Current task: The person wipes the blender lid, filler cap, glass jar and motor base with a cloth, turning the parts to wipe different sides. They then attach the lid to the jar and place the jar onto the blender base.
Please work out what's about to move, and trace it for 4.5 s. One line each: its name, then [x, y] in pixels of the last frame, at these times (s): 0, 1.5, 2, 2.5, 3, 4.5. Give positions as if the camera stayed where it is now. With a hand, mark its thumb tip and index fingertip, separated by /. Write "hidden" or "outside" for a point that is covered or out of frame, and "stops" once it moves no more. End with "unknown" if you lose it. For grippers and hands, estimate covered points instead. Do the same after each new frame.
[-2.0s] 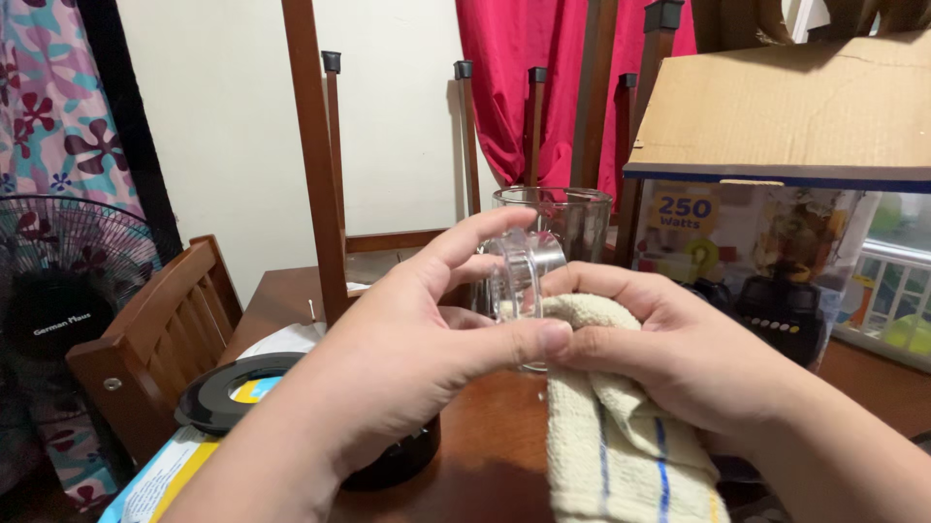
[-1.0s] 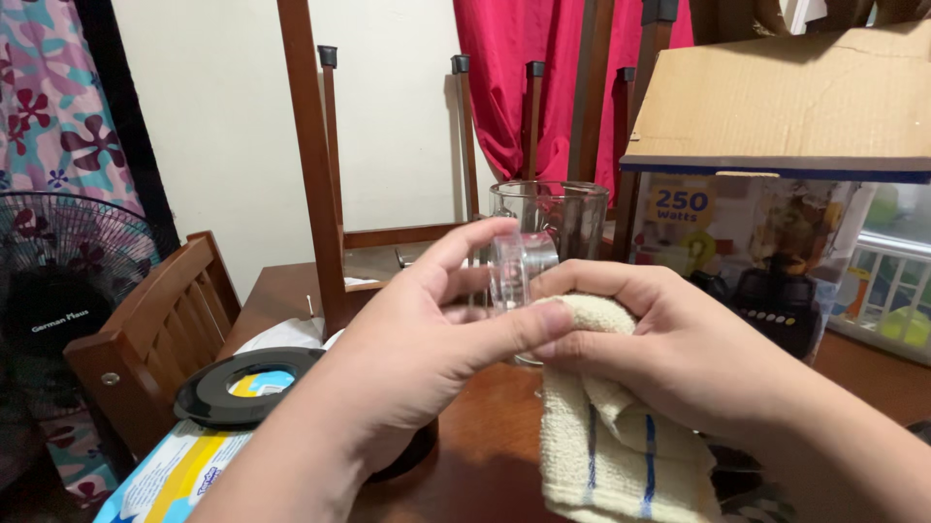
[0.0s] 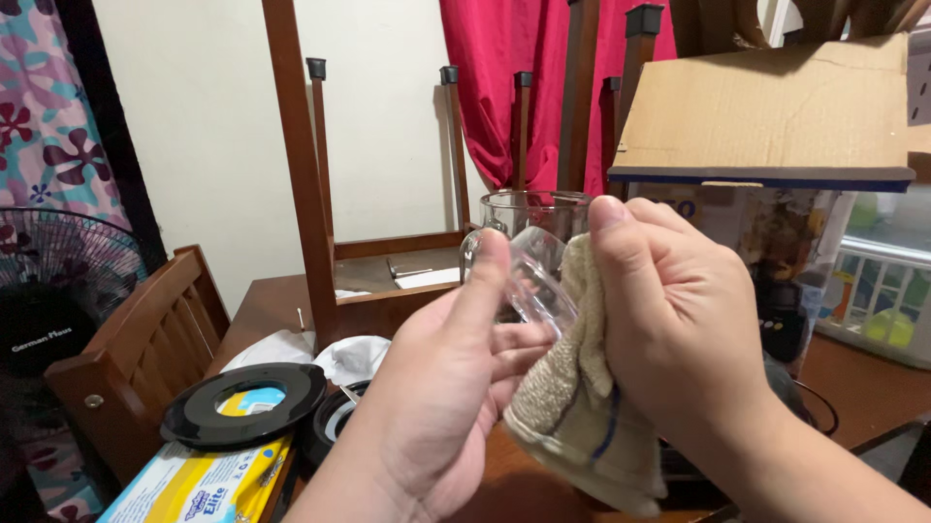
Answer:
clear plastic filler cap: [541, 282] [538, 291] [320, 305] [352, 336] [435, 337] [512, 290]
cream striped cloth: [585, 385] [589, 413] [568, 351] [463, 426] [443, 447] [443, 447]
left hand: [486, 234]/[551, 276] [502, 244]/[548, 309] [257, 269]/[362, 307] [286, 303]/[399, 325] [468, 379]/[439, 330] [158, 410]/[152, 455]
right hand: [603, 213]/[604, 288] [600, 241]/[598, 304] [635, 195]/[587, 244] [437, 351]/[450, 327] [496, 318]/[484, 309] [538, 282]/[504, 277]

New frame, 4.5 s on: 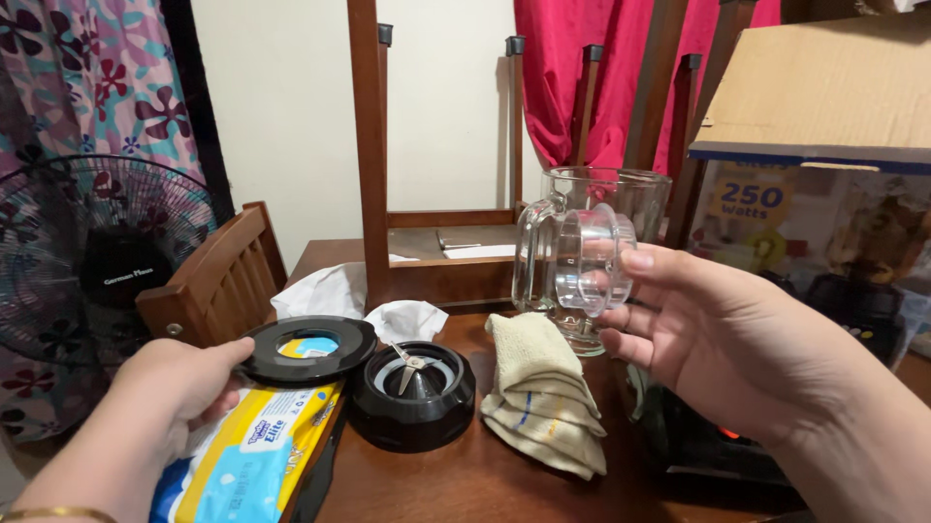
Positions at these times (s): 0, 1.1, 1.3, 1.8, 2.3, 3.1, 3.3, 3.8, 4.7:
clear plastic filler cap: [594, 260] [584, 209] [558, 228] [587, 238] [624, 198] [658, 221] [668, 223] [670, 231] [555, 197]
round black blender lid: [307, 349] [439, 222] [504, 250] [573, 226] [657, 161] hidden hidden [714, 207] [561, 206]
left hand: [242, 347]/[236, 385] [343, 201]/[349, 204] [422, 200]/[430, 198] [497, 199]/[516, 174] [554, 174]/[579, 137] [583, 203]/[600, 170] [594, 206]/[609, 182] [600, 220]/[594, 175] [443, 216]/[481, 223]
right hand: [627, 252]/[584, 248] [612, 270]/[599, 137] [577, 301]/[555, 166] [603, 315]/[574, 182] [624, 278]/[631, 132] [626, 263]/[703, 179] [634, 257]/[715, 190] [643, 246]/[718, 202] [642, 247]/[681, 182]

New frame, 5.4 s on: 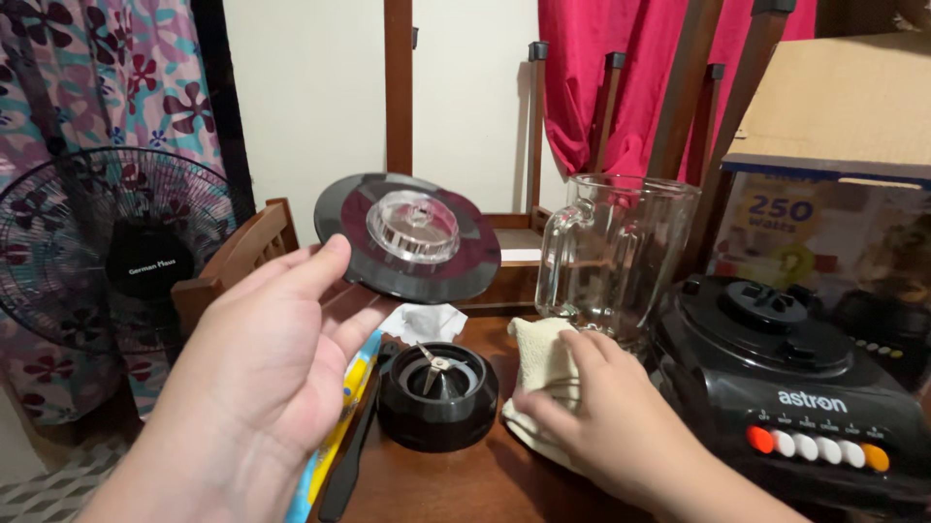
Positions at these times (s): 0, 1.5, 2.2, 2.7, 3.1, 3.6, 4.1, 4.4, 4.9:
clear plastic filler cap: [413, 227] [618, 297] [649, 280] [635, 202] [588, 172] [555, 121] [592, 189] [584, 202] [566, 222]
cream striped cloth: [545, 381] [699, 261] [717, 265] [748, 273] [686, 286] [791, 242] [727, 356] [714, 357] [609, 301]
round black blender lid: [409, 238] [603, 304] [628, 279] [622, 215] [579, 186] [563, 137] [603, 199] [596, 202] [508, 273]
left hand: [325, 229]/[356, 241] [591, 271]/[595, 244] [586, 260]/[609, 231] [526, 214]/[556, 189] [488, 219]/[517, 197] [443, 195]/[472, 180] [497, 256]/[524, 246] [485, 267]/[495, 263] [438, 165]/[474, 230]
right hand: [521, 397]/[565, 330] [626, 235]/[648, 194] [668, 166]/[649, 124] [738, 177]/[699, 166] [674, 216]/[621, 205] [791, 180]/[729, 170] [696, 227]/[619, 231] [665, 251]/[625, 229] [591, 333]/[586, 260]

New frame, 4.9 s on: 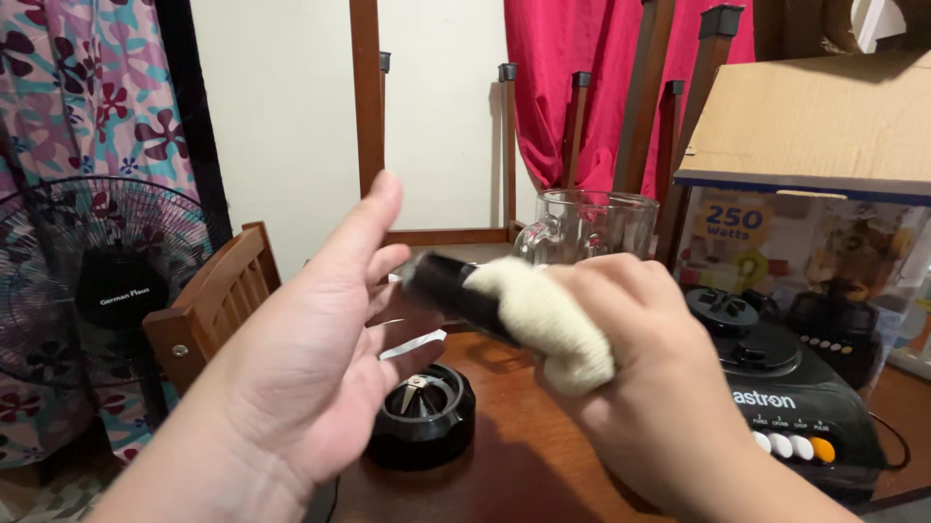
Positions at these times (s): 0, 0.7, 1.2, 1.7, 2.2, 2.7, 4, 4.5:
clear plastic filler cap: [518, 242] [488, 275] [463, 284] [464, 320] [475, 330] [535, 370] [561, 346] [526, 344]
cream striped cloth: [550, 323] [544, 329] [530, 334] [526, 306] [515, 358] [559, 317] [601, 308] [571, 390]
round black blender lid: [463, 295] [473, 304] [448, 307] [453, 337] [463, 358] [513, 376] [540, 353] [505, 382]
left hand: [387, 192]/[433, 251] [424, 275]/[462, 301] [403, 278]/[443, 299] [426, 296]/[456, 305] [452, 330]/[472, 309] [497, 349]/[514, 324] [524, 323]/[534, 281] [503, 317]/[530, 301]
right hand: [546, 350]/[536, 279] [555, 356]/[530, 280] [564, 375]/[530, 287] [486, 366]/[509, 285] [519, 391]/[506, 350] [576, 342]/[556, 304] [583, 333]/[564, 292] [556, 426]/[531, 395]

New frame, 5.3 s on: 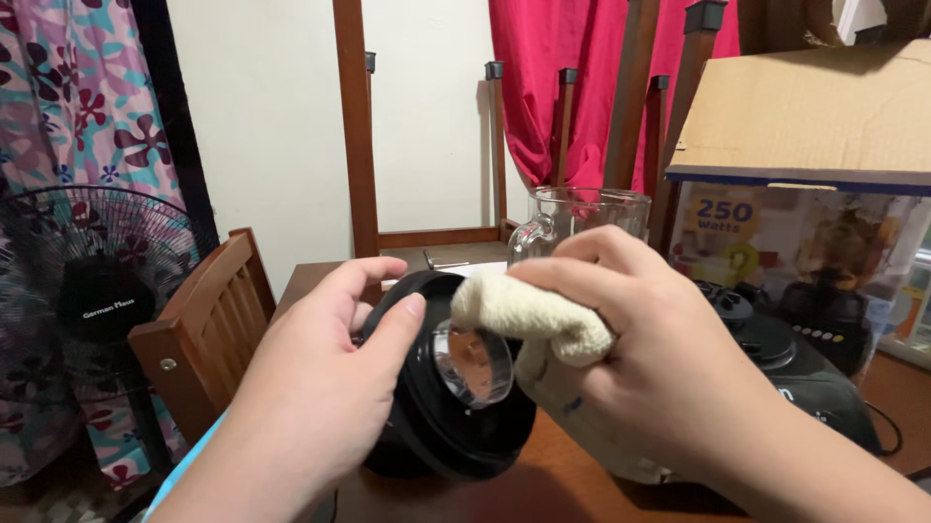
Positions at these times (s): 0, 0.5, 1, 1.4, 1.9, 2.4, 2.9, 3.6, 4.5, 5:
clear plastic filler cap: [473, 362] [429, 339] [456, 378] [480, 392] [495, 391] [371, 357] [333, 364] [345, 355] [335, 365] [344, 366]
cream striped cloth: [545, 327] [503, 348] [566, 250] [501, 315] [508, 319] [462, 344] [434, 389] [383, 421] [417, 375] [422, 380]
round black blender lid: [454, 373] [407, 353] [439, 387] [468, 406] [483, 403] [354, 362] [324, 379] [338, 374] [326, 380] [333, 382]
left hand: [418, 308]/[411, 286] [361, 282]/[355, 257] [399, 307]/[390, 294] [425, 280]/[426, 271] [441, 293]/[431, 296] [300, 253]/[289, 245] [249, 266]/[239, 272] [272, 289]/[261, 297] [244, 307]/[238, 317] [254, 312]/[250, 314]
right hand: [532, 355]/[506, 286] [494, 364]/[472, 295] [551, 228]/[555, 168] [489, 357]/[481, 291] [527, 348]/[491, 300] [435, 379]/[440, 355] [425, 413]/[415, 388] [353, 453]/[344, 423] [402, 351]/[392, 319] [405, 355]/[392, 324]

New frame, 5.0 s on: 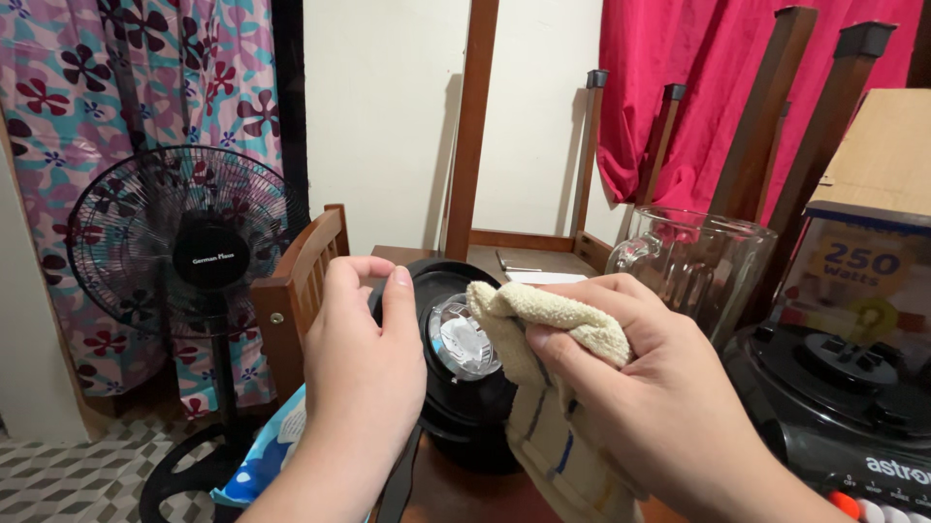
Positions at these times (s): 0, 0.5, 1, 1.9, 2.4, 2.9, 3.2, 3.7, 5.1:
clear plastic filler cap: [465, 337] [484, 359] [554, 383] outside outside outside outside outside outside
cream striped cloth: [550, 363] [565, 334] [596, 349] outside outside outside outside outside outside
round black blender lid: [454, 350] [472, 372] [542, 387] outside outside outside outside outside outside
left hand: [397, 273]/[387, 274] [438, 275]/[414, 277] [534, 290]/[511, 270] outside/[910, 216] outside outside outside outside outside
right hand: [539, 336]/[523, 305] [570, 340]/[543, 287] [599, 360]/[573, 316] outside outside outside outside outside outside

